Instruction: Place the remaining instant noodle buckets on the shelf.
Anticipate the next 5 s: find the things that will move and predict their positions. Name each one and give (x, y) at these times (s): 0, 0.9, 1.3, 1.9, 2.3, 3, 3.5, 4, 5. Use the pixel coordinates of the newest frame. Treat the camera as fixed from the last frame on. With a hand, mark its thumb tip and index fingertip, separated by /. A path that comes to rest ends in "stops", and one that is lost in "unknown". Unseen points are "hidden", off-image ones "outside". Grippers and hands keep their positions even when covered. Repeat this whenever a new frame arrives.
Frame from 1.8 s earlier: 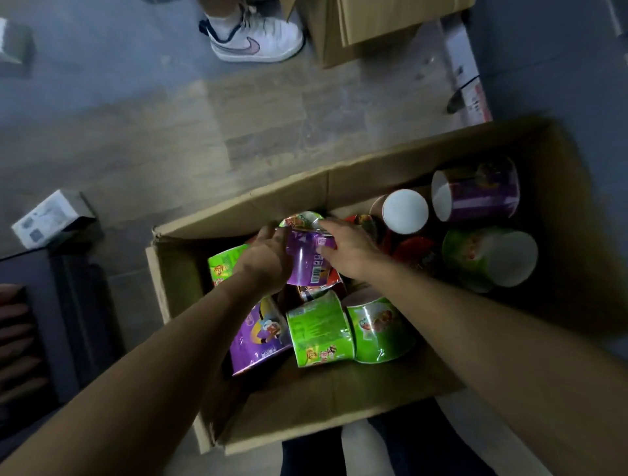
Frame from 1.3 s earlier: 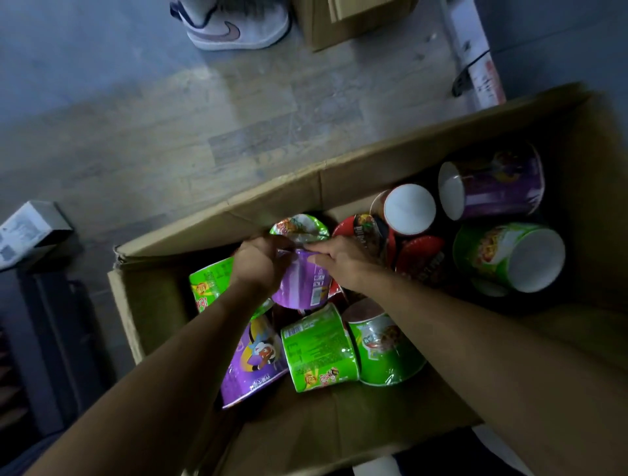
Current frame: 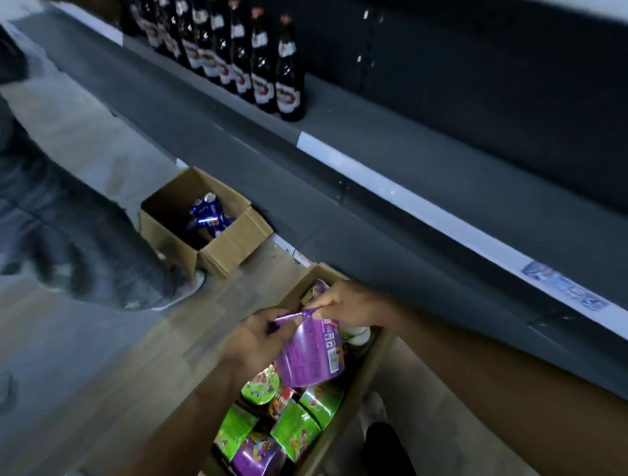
purple instant noodle bucket: (309, 348) (583, 238) outside outside outside outside outside outside outside
left hand: (304, 323)/(298, 320) outside outside unknown
right hand: (313, 313)/(304, 309) outside outside unknown

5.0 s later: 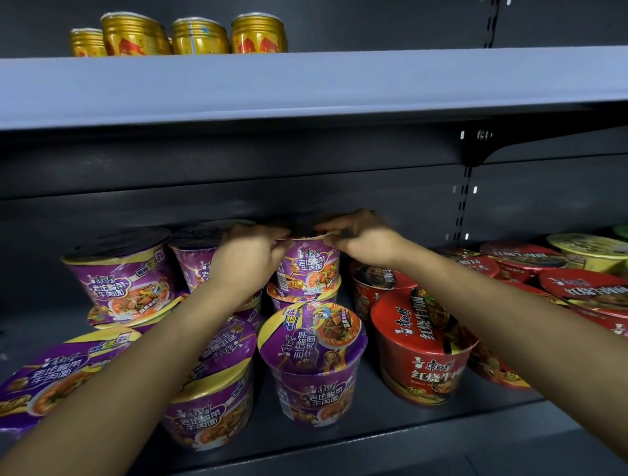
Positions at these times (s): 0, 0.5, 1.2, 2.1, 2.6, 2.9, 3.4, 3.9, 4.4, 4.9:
left hand: (288, 237)/(290, 221) (288, 237)/(290, 222) (302, 252)/(285, 229) (331, 473)/(294, 437) outside outside outside outside outside outside
right hand: (324, 237)/(313, 224) (326, 237)/(314, 225) (327, 245)/(316, 232) outside/(306, 456) outside outside outside outside outside outside

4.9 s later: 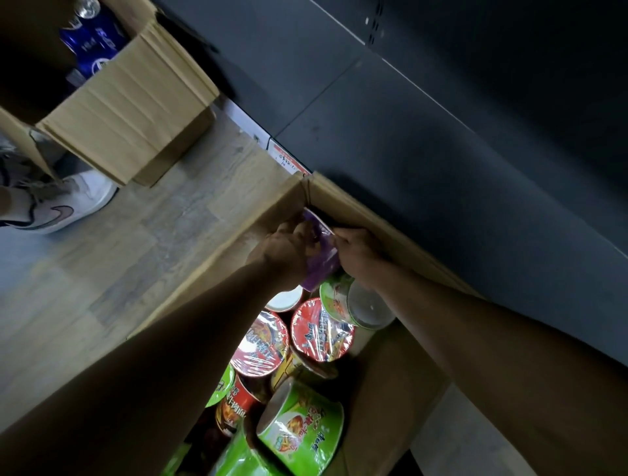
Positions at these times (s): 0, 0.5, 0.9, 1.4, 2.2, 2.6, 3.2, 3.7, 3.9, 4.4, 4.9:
purple instant noodle bucket: (318, 251) (327, 317) outside hidden hidden hidden hidden hidden hidden hidden hidden
left hand: (310, 255)/(308, 214) (328, 259)/(334, 240) (549, 300)/(508, 231) unknown
right hand: (330, 235)/(321, 236) (352, 278)/(338, 278) outside/(521, 262) unknown

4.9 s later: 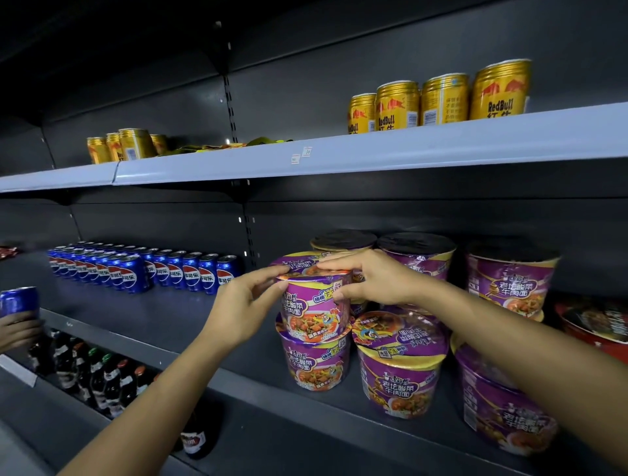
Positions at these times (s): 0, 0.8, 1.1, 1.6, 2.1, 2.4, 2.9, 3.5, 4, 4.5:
left hand: (283, 281)/(284, 262) (294, 283)/(285, 262) (285, 282)/(283, 262) (275, 277)/(280, 257) (275, 277)/(278, 256) (271, 283)/(277, 254) (278, 294)/(281, 261) (249, 383)/(262, 348) outside outside
right hand: (331, 296)/(315, 260) (323, 292)/(313, 260) (320, 291)/(311, 259) (319, 292)/(311, 260) (317, 292)/(309, 260) (317, 292)/(310, 260) (313, 291)/(305, 267) (275, 401)/(266, 368) outside outside

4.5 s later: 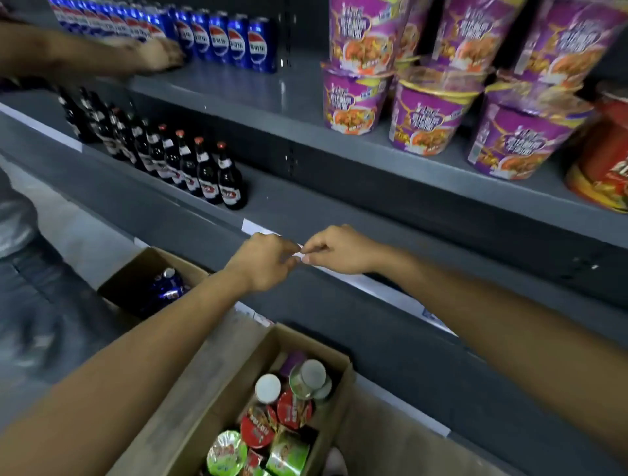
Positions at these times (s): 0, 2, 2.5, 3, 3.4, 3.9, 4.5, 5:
green instant noodle bucket: hidden outside outside (259, 475) (271, 426) (304, 385) (417, 330) (569, 292)
right hand: (300, 258)/(299, 259) (270, 472)/(274, 462) outside (267, 447)/(266, 446) (276, 397)/(275, 406) (314, 358)/(311, 356) (437, 296)/(424, 293) (611, 243)/(589, 239)

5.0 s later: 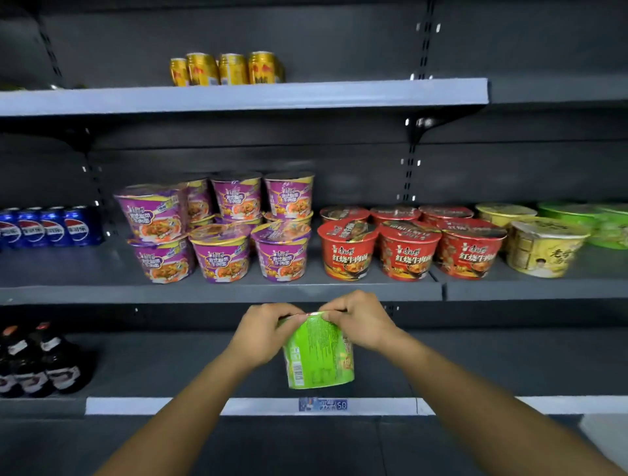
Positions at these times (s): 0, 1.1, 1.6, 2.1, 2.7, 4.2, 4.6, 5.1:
green instant noodle bucket: (319, 350) (507, 276) (591, 257) (607, 225) outside outside stops
left hand: (304, 317)/(307, 320) (479, 233)/(491, 233) (595, 218)/(586, 210) (584, 193)/(599, 185) outside outside/(625, 222) outside outside
right hand: (323, 312)/(317, 312) (530, 238)/(516, 234) (586, 230)/(570, 214) outside/(625, 190) outside outside stops

